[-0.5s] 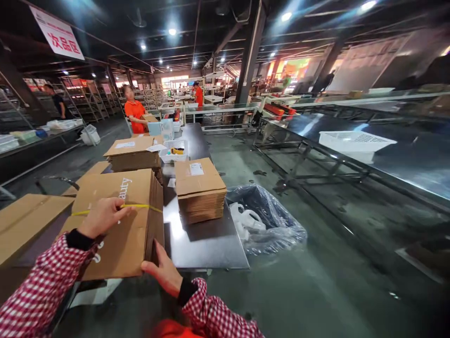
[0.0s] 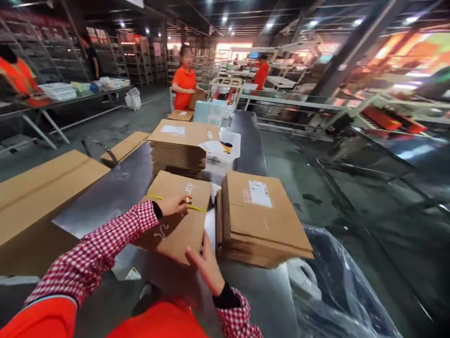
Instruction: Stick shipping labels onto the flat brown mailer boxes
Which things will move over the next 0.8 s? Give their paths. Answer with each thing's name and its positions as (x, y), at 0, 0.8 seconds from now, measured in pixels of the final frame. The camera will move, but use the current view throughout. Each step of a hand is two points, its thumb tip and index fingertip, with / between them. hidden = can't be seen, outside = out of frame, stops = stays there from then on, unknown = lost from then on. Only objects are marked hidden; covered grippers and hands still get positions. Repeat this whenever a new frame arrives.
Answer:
flat brown mailer box: (176, 214) (185, 217)
left hand: (187, 204)/(190, 199) (154, 218)/(155, 217)
right hand: (193, 246)/(202, 226) (201, 233)/(214, 229)

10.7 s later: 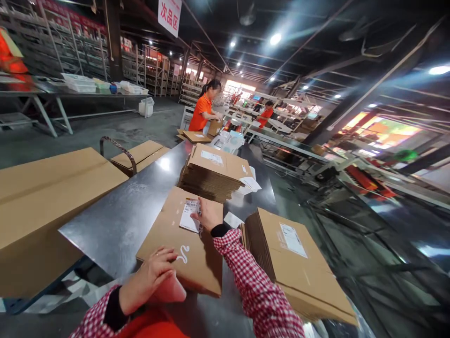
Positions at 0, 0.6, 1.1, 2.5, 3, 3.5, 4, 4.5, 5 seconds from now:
strip of shipping labels: (169, 289) (167, 291) (167, 291) (181, 279) (153, 264) (160, 276) (161, 271) (171, 278) (174, 296)
flat brown mailer box: (183, 239) (183, 239) (183, 239) hidden (295, 266) stops
white shipping label: (191, 215) (189, 214) (192, 211) hidden (289, 250) stops
white shipping label: hidden hidden hidden hidden hidden hidden hidden (219, 215) (195, 214)
left hand: (173, 269)/(179, 271) (171, 274)/(174, 280) (171, 273)/(175, 278) (176, 265)/(182, 266) (140, 225)/(142, 210) (159, 274)/(161, 259) (161, 267)/(161, 244) (151, 262)/(154, 266) (162, 270)/(169, 269)
right hand: (196, 213)/(201, 196) (187, 209)/(185, 201) (178, 229)/(174, 219) unknown

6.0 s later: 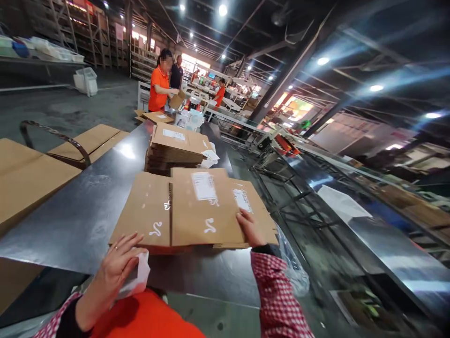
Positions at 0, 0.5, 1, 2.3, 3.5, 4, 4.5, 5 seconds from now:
strip of shipping labels: (137, 274) (157, 275) (138, 273) (143, 255) (167, 264) (143, 268) (143, 253) (148, 246)
flat brown mailer box: (205, 208) (248, 209) (248, 209) (248, 209) hidden hidden hidden hidden
flat brown mailer box: (146, 208) (146, 208) (146, 208) (146, 208) (248, 210) (253, 211) stops
white shipping label: (204, 186) (245, 197) (245, 197) (245, 197) hidden hidden hidden hidden
white shipping label: hidden hidden hidden (164, 191) (247, 196) (252, 199) stops
left hand: (136, 258)/(145, 251) (151, 247)/(160, 237) (140, 279)/(136, 266) (137, 247)/(145, 247) (155, 260)/(166, 254) (131, 240)/(127, 217) (144, 250)/(140, 236) (132, 248)/(136, 249)
right hand: (236, 215)/(233, 210) (188, 288)/(168, 256) (143, 274)/(143, 267) (165, 191)/(175, 173) (266, 206)/(268, 204) (154, 270)/(144, 264) (154, 251)/(150, 249) (183, 188)/(181, 188)

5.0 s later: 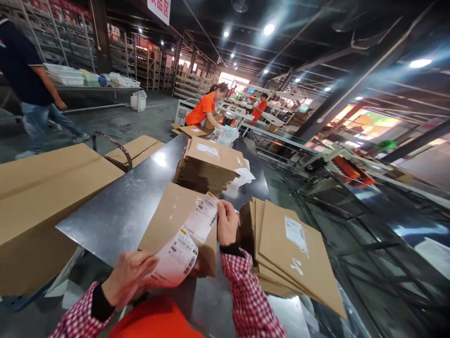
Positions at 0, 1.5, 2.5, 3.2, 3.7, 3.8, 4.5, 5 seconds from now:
strip of shipping labels: (171, 261) (175, 277) (166, 273) (169, 265) (174, 265) (172, 267) stops
flat brown mailer box: (177, 221) (264, 228) (288, 244) (288, 244) (288, 244) (288, 244) (288, 244) hidden
flat brown mailer box: hidden (180, 226) (180, 226) (180, 226) (180, 226) (180, 226) (241, 236) (289, 245)
white shipping label: (202, 217) (265, 209) (283, 227) (283, 227) (283, 227) (283, 227) (283, 227) hidden
white shipping label: hidden hidden hidden (201, 201) (191, 202) (192, 200) (242, 214) (287, 227)
left hand: (157, 258)/(160, 260) (168, 267)/(175, 266) (171, 271)/(168, 257) (158, 256)/(160, 255) (163, 257)/(168, 254) (163, 257)/(168, 254) (158, 257)/(161, 254) (164, 258)/(169, 251)
right hand: (213, 207)/(210, 206) (300, 241)/(294, 232) (179, 277)/(175, 262) (202, 194)/(207, 190) (181, 207)/(186, 194) (176, 208)/(180, 197) unknown

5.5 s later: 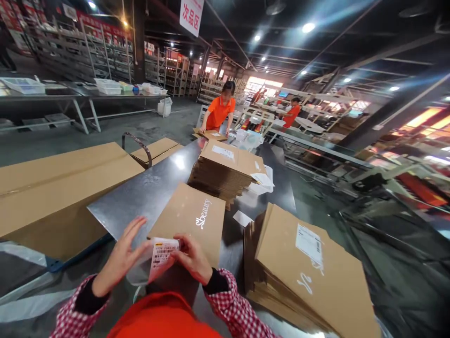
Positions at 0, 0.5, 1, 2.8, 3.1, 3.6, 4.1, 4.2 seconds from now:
strip of shipping labels: (160, 256) (169, 238) (173, 245) (186, 247) (169, 247) (168, 239) stops
white shipping label: hidden hidden (203, 207) (306, 241) stops
white shipping label: hidden hidden hidden hidden hidden hidden (190, 218) (202, 206)
left hand: (150, 240)/(149, 220) (168, 231)/(169, 225) (162, 237)/(167, 237) (175, 229)/(178, 236) (150, 217)/(154, 213) (169, 234)/(171, 225) (163, 228)/(167, 231) (160, 231)/(159, 238)
right hand: (173, 253)/(173, 239) (177, 237)/(179, 240) (204, 197)/(211, 193) (290, 267)/(296, 241) (187, 250)/(185, 229) (178, 240)/(178, 239) (204, 210)/(203, 214) (215, 196)/(216, 199)

